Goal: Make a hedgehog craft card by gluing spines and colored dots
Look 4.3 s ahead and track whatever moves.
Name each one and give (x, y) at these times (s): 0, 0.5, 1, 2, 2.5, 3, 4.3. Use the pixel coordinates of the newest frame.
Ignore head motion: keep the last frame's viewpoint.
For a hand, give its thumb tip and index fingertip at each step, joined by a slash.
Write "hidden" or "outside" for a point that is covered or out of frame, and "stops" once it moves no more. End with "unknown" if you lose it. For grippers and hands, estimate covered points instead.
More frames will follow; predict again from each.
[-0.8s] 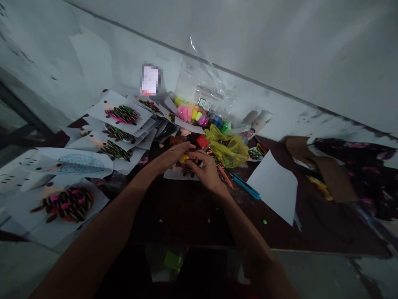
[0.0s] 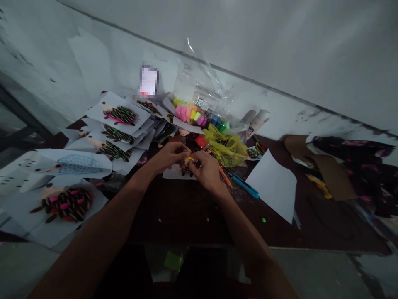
yellow clay lump: (188, 159) (183, 153) (178, 155) hidden hidden hidden hidden
small yellow clay dot: hidden (200, 151) (193, 152) (196, 151) (196, 156) (197, 161) (192, 158)
left hand: (191, 155)/(189, 154) (189, 147)/(187, 146) (190, 141)/(190, 149) (194, 155)/(196, 154) (191, 165)/(200, 157) (193, 168)/(201, 162) (191, 149)/(189, 150)
right hand: (190, 161)/(188, 160) (196, 152)/(198, 156) (193, 153)/(191, 153) (194, 153)/(193, 148) (190, 156)/(190, 140) (191, 155)/(196, 139) (198, 160)/(195, 161)

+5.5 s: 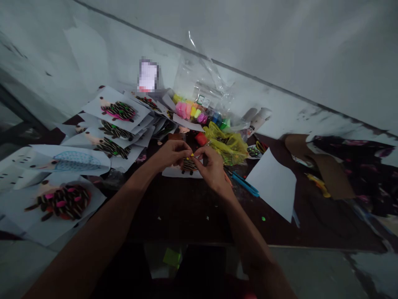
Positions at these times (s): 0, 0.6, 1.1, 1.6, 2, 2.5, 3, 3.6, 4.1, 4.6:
yellow clay lump: hidden hidden hidden hidden hidden (176, 159) (181, 158) (187, 154) (188, 156) (193, 154)
left hand: (194, 153)/(191, 155) (195, 154)/(192, 157) (190, 151)/(191, 151) (190, 152)/(191, 153) (189, 153)/(191, 153) (189, 140)/(191, 144) (193, 138)/(195, 146) (192, 149)/(186, 150) (193, 146)/(186, 150) (191, 146)/(186, 149)
right hand: (193, 156)/(194, 157) (197, 157)/(196, 156) (200, 161)/(194, 158) (198, 159)/(193, 159) (198, 158)/(192, 158) (196, 153)/(194, 158) (185, 157)/(187, 163) (191, 153)/(193, 158) (190, 153)/(193, 159) (190, 154)/(198, 158)

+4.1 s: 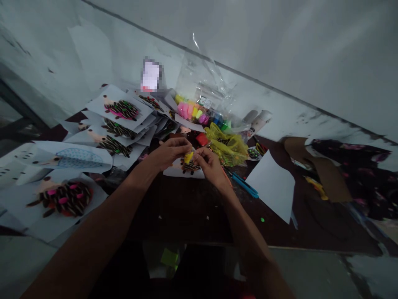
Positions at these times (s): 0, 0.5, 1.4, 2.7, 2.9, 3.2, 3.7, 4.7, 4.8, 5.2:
yellow clay lump: (189, 156) (195, 154) (197, 153) (193, 154) (194, 154) (195, 156) (189, 152) (181, 167) (179, 165) (178, 156)
left hand: (194, 147)/(188, 150) (192, 146)/(187, 149) (193, 150)/(192, 140) (194, 154)/(193, 154) (193, 153)/(192, 154) (196, 155)/(194, 155) (189, 148)/(192, 148) (200, 164)/(193, 164) (197, 161)/(191, 159) (194, 145)/(190, 149)
right hand: (192, 154)/(194, 159) (191, 154)/(199, 158) (194, 154)/(198, 155) (195, 153)/(195, 152) (194, 154)/(193, 151) (198, 152)/(198, 157) (208, 144)/(205, 146) (187, 162)/(199, 162) (189, 162)/(196, 159) (209, 147)/(207, 148)

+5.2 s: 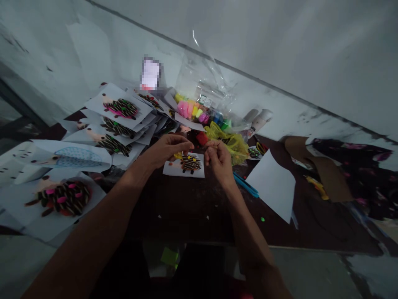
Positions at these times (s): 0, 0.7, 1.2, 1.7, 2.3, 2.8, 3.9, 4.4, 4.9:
yellow clay lump: (178, 155) (183, 163) (185, 168) (186, 167) (182, 162) (177, 154) (179, 162) stops
small yellow clay dot: hidden hidden hidden (206, 158) (198, 152) (193, 159) hidden (191, 159) (192, 159)
left hand: (194, 144)/(190, 148) (200, 156)/(198, 157) (200, 164)/(202, 164) (202, 163)/(205, 158) (201, 152)/(193, 158) (192, 141)/(190, 145) (188, 153)/(191, 155) (188, 156)/(191, 158) (187, 156)/(191, 158)
right hand: (210, 146)/(208, 147) (215, 145)/(213, 143) (200, 149)/(199, 134) (210, 145)/(210, 132) (199, 154)/(198, 153) (194, 159)/(191, 160) (193, 161)/(189, 161) (197, 160)/(193, 161) (196, 162)/(189, 161)

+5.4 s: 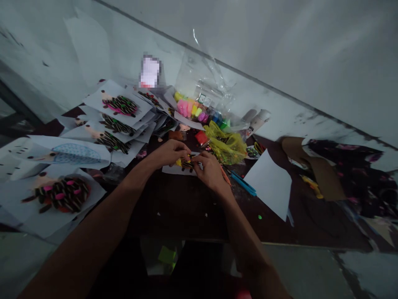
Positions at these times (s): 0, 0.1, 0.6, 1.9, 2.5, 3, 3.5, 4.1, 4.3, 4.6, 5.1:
left hand: (187, 154)/(190, 157) (187, 154)/(190, 157) (187, 155)/(190, 158) (187, 155)/(190, 156) (188, 156)/(191, 157) (188, 156)/(191, 157) (188, 155)/(191, 157) (188, 154)/(191, 155) (187, 153)/(191, 155) (187, 155)/(191, 156) (187, 144)/(189, 150)
right hand: (194, 162)/(189, 161) (194, 162)/(189, 162) (194, 161)/(190, 163) (193, 163)/(189, 164) (195, 161)/(191, 162) (197, 160)/(193, 162) (199, 163)/(191, 158) (199, 163)/(191, 159) (198, 163)/(189, 161) (197, 163)/(188, 161) (202, 154)/(198, 155)

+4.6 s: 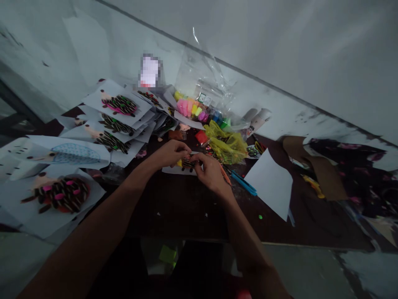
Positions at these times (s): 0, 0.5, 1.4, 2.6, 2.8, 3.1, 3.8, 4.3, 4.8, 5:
yellow clay lump: (180, 163) (180, 156) (192, 157) (196, 153) (193, 148) (176, 145) hidden hidden hidden hidden
left hand: (187, 154)/(191, 156) (187, 144)/(189, 150) (197, 150)/(198, 150) (196, 154)/(190, 154) (192, 149)/(195, 145) (183, 140)/(183, 143) (188, 136)/(183, 142) stops
right hand: (197, 163)/(188, 161) (202, 154)/(198, 155) (189, 160)/(193, 158) (210, 153)/(209, 155) (214, 151)/(211, 149) (208, 153)/(206, 157) (204, 151)/(205, 161) (205, 151)/(205, 163) (203, 154)/(202, 160) (205, 152)/(208, 165)

